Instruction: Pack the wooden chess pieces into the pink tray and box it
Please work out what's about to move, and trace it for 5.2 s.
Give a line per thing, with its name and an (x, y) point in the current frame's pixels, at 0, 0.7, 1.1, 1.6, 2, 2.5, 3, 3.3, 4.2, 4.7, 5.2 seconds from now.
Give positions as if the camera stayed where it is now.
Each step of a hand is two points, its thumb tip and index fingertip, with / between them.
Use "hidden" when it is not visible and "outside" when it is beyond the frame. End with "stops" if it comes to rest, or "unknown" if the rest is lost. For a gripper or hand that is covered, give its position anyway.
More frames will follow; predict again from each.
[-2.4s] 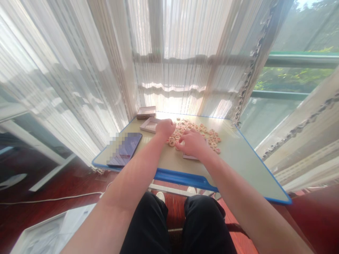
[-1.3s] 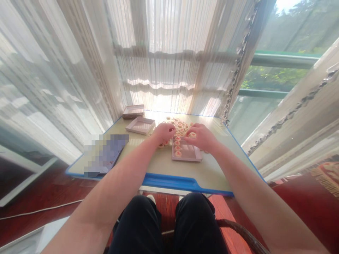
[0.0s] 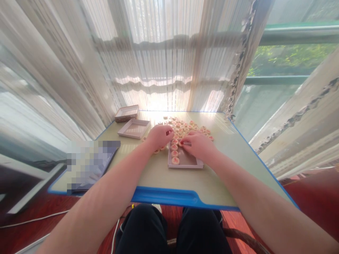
left hand: (172, 133)/(173, 136) (172, 133)/(172, 136) (171, 132)/(171, 135) (172, 132)/(171, 135) (172, 135)/(172, 137) (172, 138)/(173, 138) (173, 138)/(173, 138) (173, 137)/(173, 138) (167, 133)/(169, 133) (160, 134)/(169, 130) (160, 130)/(166, 128)
right hand: (183, 143)/(181, 144) (183, 144)/(181, 145) (179, 139)/(177, 139) (177, 141)/(174, 141) (181, 142)/(177, 143) (181, 141)/(177, 142) (182, 141)/(177, 142) (182, 141)/(177, 142) (201, 124)/(200, 131) (203, 128)/(199, 127) (210, 130)/(205, 125)

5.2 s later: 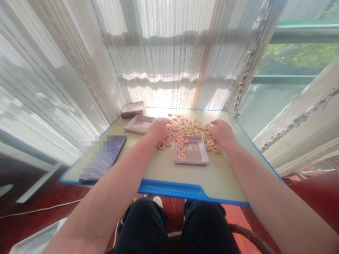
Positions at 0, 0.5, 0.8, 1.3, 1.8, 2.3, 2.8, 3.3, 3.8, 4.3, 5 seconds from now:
round wooden chess piece: hidden hidden hidden hidden hidden (197, 130) (191, 143) (191, 150) (191, 151) (188, 138) (184, 140)
left hand: (165, 127)/(171, 125) (172, 127)/(173, 128) (172, 128)/(174, 127) (172, 128)/(173, 129) (173, 127)/(174, 125) (174, 127)/(173, 123) (174, 127)/(174, 125) (174, 127)/(174, 126) (174, 127)/(174, 128) (174, 128)/(175, 130) (174, 129)/(175, 131)
right hand: (214, 128)/(209, 124) (210, 129)/(204, 126) (201, 128)/(197, 120) (193, 128)/(191, 122) (201, 129)/(197, 126) (197, 129)/(198, 129) (191, 143)/(191, 144) (196, 150)/(188, 150) (195, 154)/(190, 152) (190, 141)/(187, 139) (185, 141)/(183, 142)

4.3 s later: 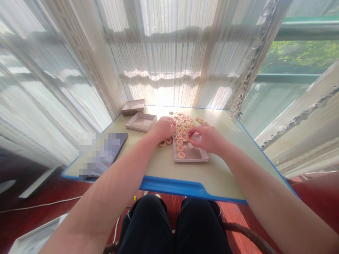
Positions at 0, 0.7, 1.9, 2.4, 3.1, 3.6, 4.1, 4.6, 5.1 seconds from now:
round wooden chess piece: hidden hidden hidden (192, 118) (192, 121) (195, 139) (194, 140) (193, 147) (189, 150)
right hand: (191, 139)/(189, 137) (186, 139)/(185, 140) (199, 130)/(195, 129) (193, 118)/(190, 120) (193, 122)/(193, 121) (195, 139)/(194, 140) (194, 138)/(193, 140) (200, 148)/(195, 148) (192, 149)/(190, 150)

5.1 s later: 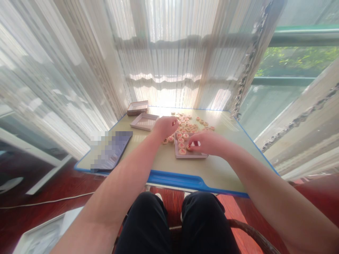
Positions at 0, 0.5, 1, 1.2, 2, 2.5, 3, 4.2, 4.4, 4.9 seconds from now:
left hand: (176, 122)/(175, 127) (176, 123)/(174, 127) (177, 124)/(175, 129) (177, 124)/(175, 128) (177, 124)/(175, 129) (178, 124)/(175, 128) (177, 124)/(174, 129) (170, 125)/(176, 123) stops
right hand: (192, 147)/(191, 148) (189, 144)/(188, 145) (189, 144)/(189, 144) (189, 144)/(188, 143) (189, 144)/(189, 144) (190, 144)/(188, 144) (192, 138)/(192, 139) (208, 129)/(207, 128) (203, 131)/(204, 131) (204, 130)/(205, 130)

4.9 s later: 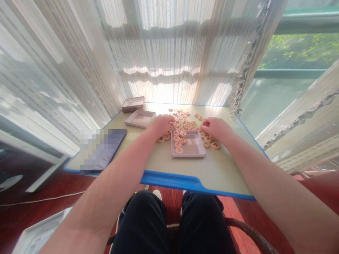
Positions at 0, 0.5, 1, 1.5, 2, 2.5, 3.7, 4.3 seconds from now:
round wooden chess piece: (202, 126) (202, 122) (191, 138) (190, 139) (185, 140) stops
right hand: (202, 127)/(203, 127) (202, 125)/(201, 121) (193, 140)/(189, 137) (192, 141)/(190, 138) (189, 141)/(188, 140) (185, 141)/(183, 141) (182, 138)/(177, 137) (185, 135)/(181, 135)

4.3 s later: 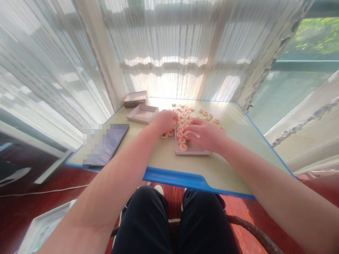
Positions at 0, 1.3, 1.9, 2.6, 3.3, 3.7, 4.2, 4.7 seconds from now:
round wooden chess piece: hidden hidden hidden (201, 123) (199, 133) (193, 146) (191, 147) (192, 149)
left hand: (174, 119)/(178, 122) (179, 120)/(179, 122) (183, 122)/(183, 119) (180, 121)/(182, 122) (181, 122)/(181, 118) (181, 122)/(180, 119) (180, 122)/(180, 113) (180, 122)/(180, 111)
right hand: (190, 132)/(185, 131) (206, 124)/(202, 122) (211, 119)/(206, 118) (205, 126)/(200, 125) (202, 133)/(199, 132) (193, 147)/(196, 147) stops

